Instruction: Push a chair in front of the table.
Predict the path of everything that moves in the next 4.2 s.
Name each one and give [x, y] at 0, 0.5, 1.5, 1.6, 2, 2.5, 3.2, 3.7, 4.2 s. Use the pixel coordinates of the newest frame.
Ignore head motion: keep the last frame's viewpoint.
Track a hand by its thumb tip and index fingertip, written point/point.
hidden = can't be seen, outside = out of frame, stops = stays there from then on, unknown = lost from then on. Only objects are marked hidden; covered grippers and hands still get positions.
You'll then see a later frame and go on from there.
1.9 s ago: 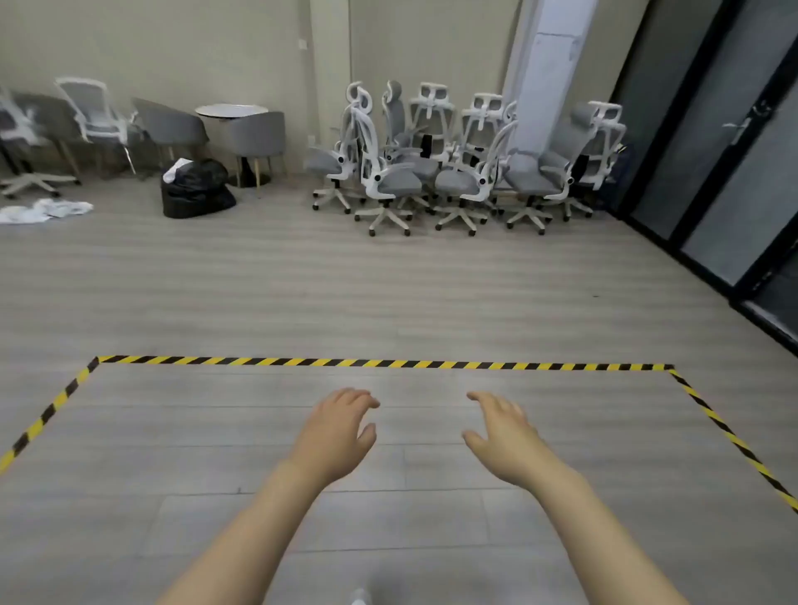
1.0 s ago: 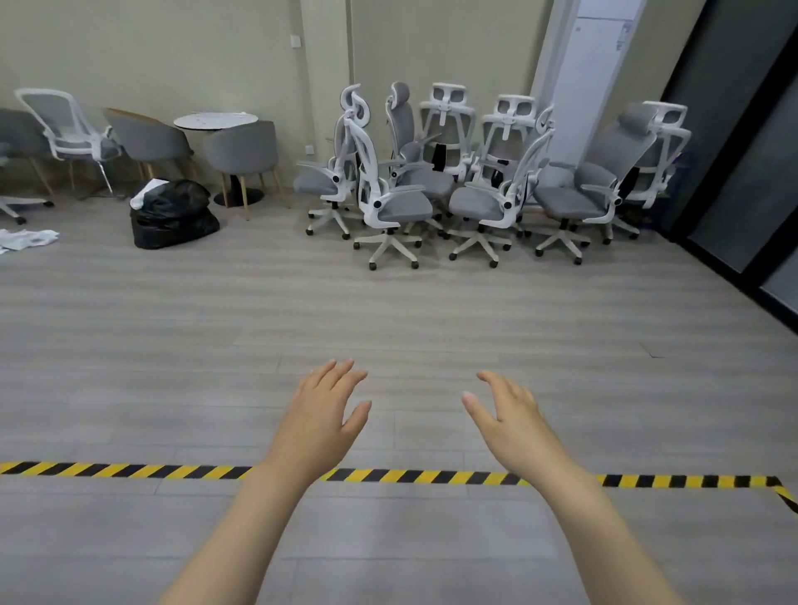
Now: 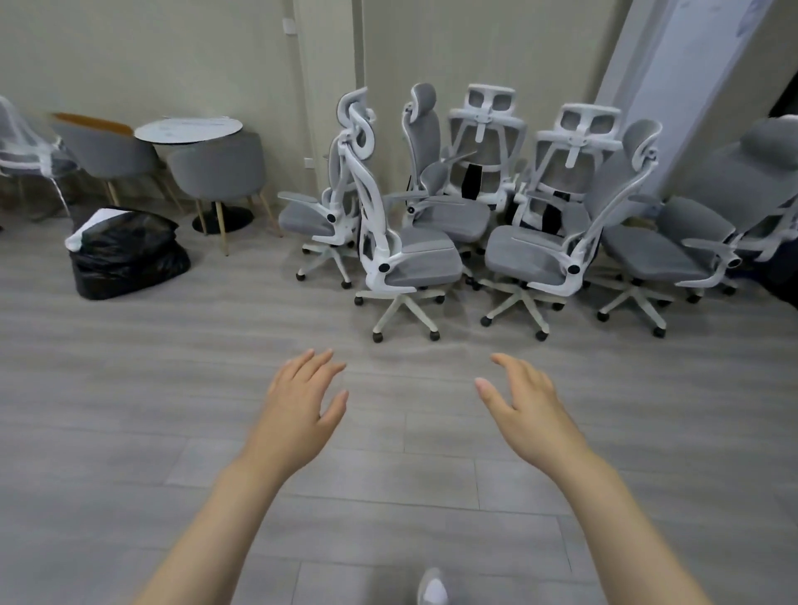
white office chair with grey seat and headrest: [394, 247] [394, 247] [394, 247] [363, 137] [362, 128] [350, 128] [334, 160] [346, 213] [416, 295]
left hand: [343, 392]/[340, 368] [330, 234]/[324, 231] [334, 120]/[333, 118] [340, 110]/[340, 109] [359, 97]/[366, 108] [355, 104]/[357, 116] [347, 141]/[358, 150] [379, 188]/[387, 201] [481, 281]/[474, 303]
right hand: [482, 378]/[493, 354] [408, 216]/[413, 210] [358, 115]/[365, 111] [355, 115]/[361, 110] [359, 117]/[365, 110] [357, 118]/[363, 124] [368, 161]/[359, 168] [360, 222]/[358, 229] [419, 318]/[413, 321]

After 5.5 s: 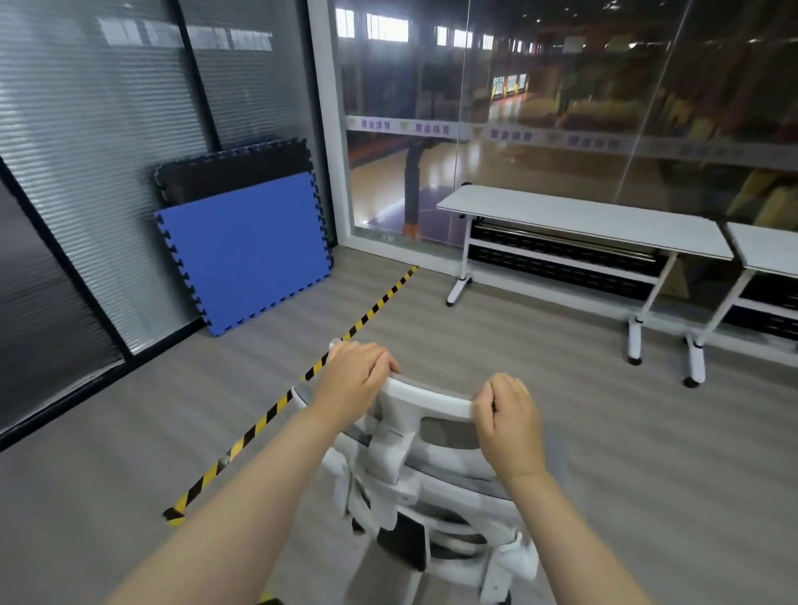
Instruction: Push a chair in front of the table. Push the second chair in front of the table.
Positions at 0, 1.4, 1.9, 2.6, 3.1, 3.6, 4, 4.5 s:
white office chair with grey seat and headrest: [424, 480] [434, 197] [444, 183] [433, 174] [453, 185] hidden hidden hidden
left hand: [379, 352]/[395, 378] [422, 166]/[427, 175] [431, 155]/[435, 164] [446, 163]/[448, 166] [500, 221]/[508, 226] [547, 336]/[566, 353] outside unknown
right hand: [490, 388]/[491, 408] [465, 171]/[461, 180] [470, 163]/[466, 170] [465, 163]/[470, 164] [511, 219]/[532, 229] [532, 373]/[554, 398] outside unknown

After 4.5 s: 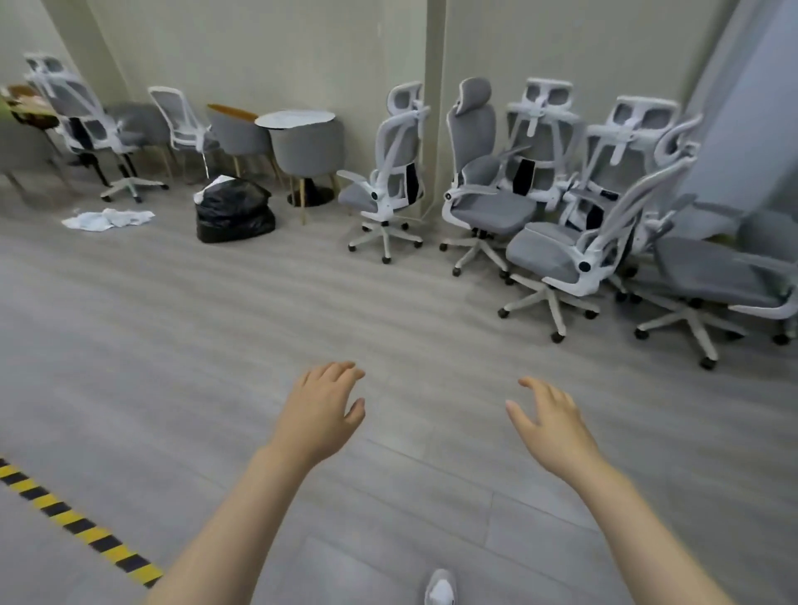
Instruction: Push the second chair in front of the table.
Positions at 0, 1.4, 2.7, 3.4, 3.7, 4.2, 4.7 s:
white office chair with grey seat and headrest: [390, 175] [390, 175] [398, 170] [395, 177] [380, 182] [342, 201] [299, 226]
left hand: [363, 398]/[360, 375] [419, 165]/[418, 162] [397, 91]/[392, 85] [387, 83]/[392, 90] [372, 87]/[379, 93] [342, 94]/[345, 102] [292, 110]/[292, 118]
right hand: [510, 402]/[521, 381] [483, 163]/[490, 161] [425, 89]/[426, 86] [405, 79]/[402, 83] [389, 79]/[385, 83] [352, 91]/[354, 98] [299, 104]/[302, 113]

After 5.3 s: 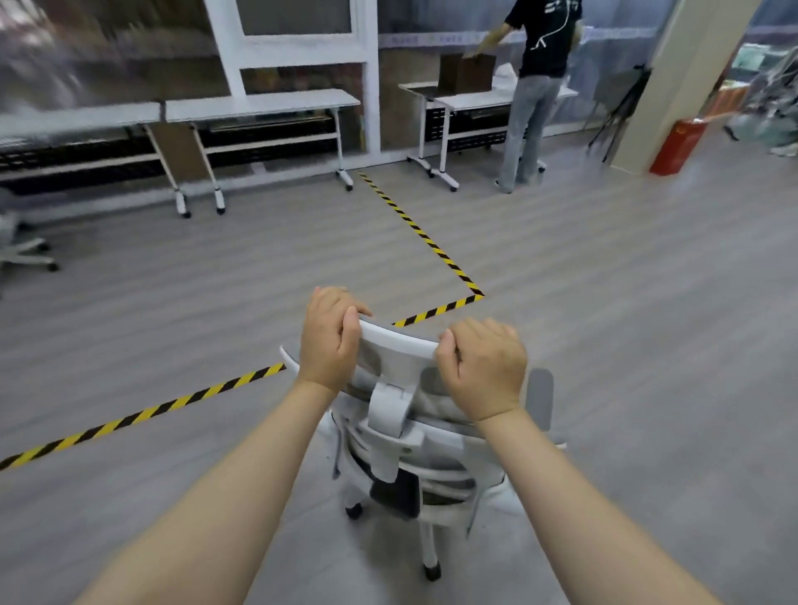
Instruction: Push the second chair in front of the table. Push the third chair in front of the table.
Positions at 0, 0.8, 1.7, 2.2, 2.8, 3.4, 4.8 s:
white office chair with grey seat and headrest: [411, 437] [280, 219] [202, 130] [158, 103] [126, 81] [93, 75] hidden
left hand: [343, 304]/[362, 319] [234, 166]/[241, 175] [161, 107]/[164, 114] [123, 85]/[126, 91] [89, 71]/[92, 76] [63, 64]/[66, 67] outside
right hand: [459, 328]/[460, 350] [302, 159]/[307, 169] [214, 101]/[216, 111] [169, 82]/[171, 88] [133, 69]/[133, 75] [104, 61]/[103, 66] outside

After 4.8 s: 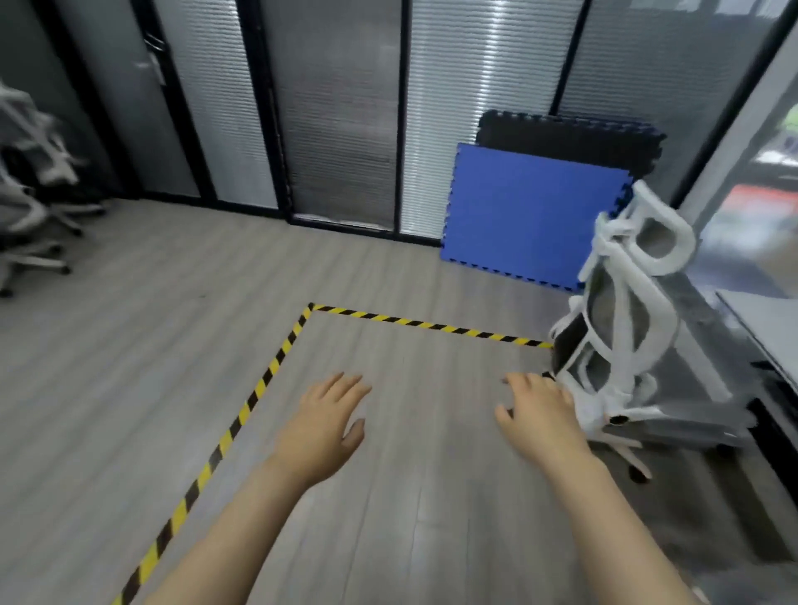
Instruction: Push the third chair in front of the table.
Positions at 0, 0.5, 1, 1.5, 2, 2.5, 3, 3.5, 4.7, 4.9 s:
white office chair with grey seat and headrest: [15, 225] [15, 225] [15, 225] [15, 225] [15, 225] [15, 225] [15, 225] outside outside outside
left hand: [362, 418]/[365, 390] [18, 395]/[25, 382] outside outside outside outside outside outside outside outside
right hand: [503, 400]/[505, 375] [226, 313]/[232, 298] outside outside outside outside outside outside outside outside

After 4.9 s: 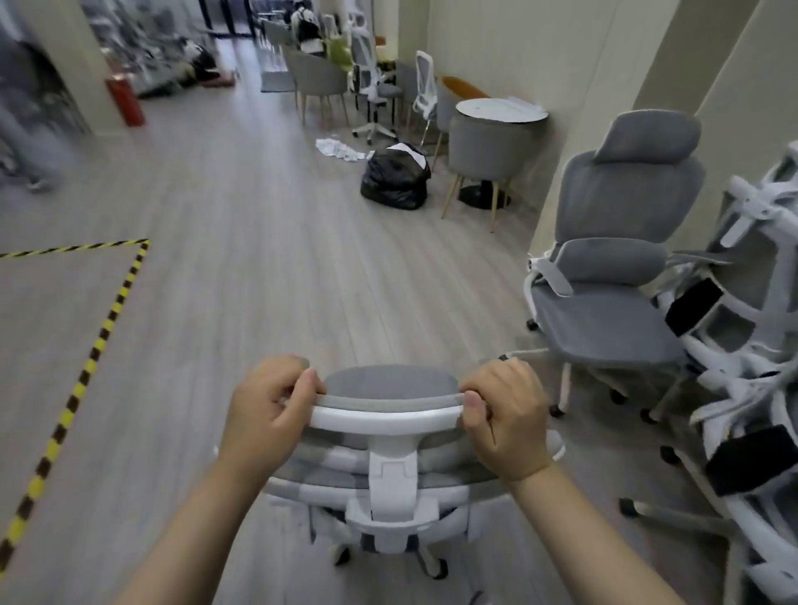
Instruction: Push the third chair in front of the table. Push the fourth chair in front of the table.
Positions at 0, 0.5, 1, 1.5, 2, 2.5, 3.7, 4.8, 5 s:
white office chair with grey seat and headrest: [393, 464] [123, 500] outside outside outside outside outside outside outside
left hand: [307, 369]/[316, 397] outside outside outside outside outside outside outside outside
right hand: [476, 374]/[471, 396] [138, 375]/[151, 392] outside outside outside outside outside outside outside

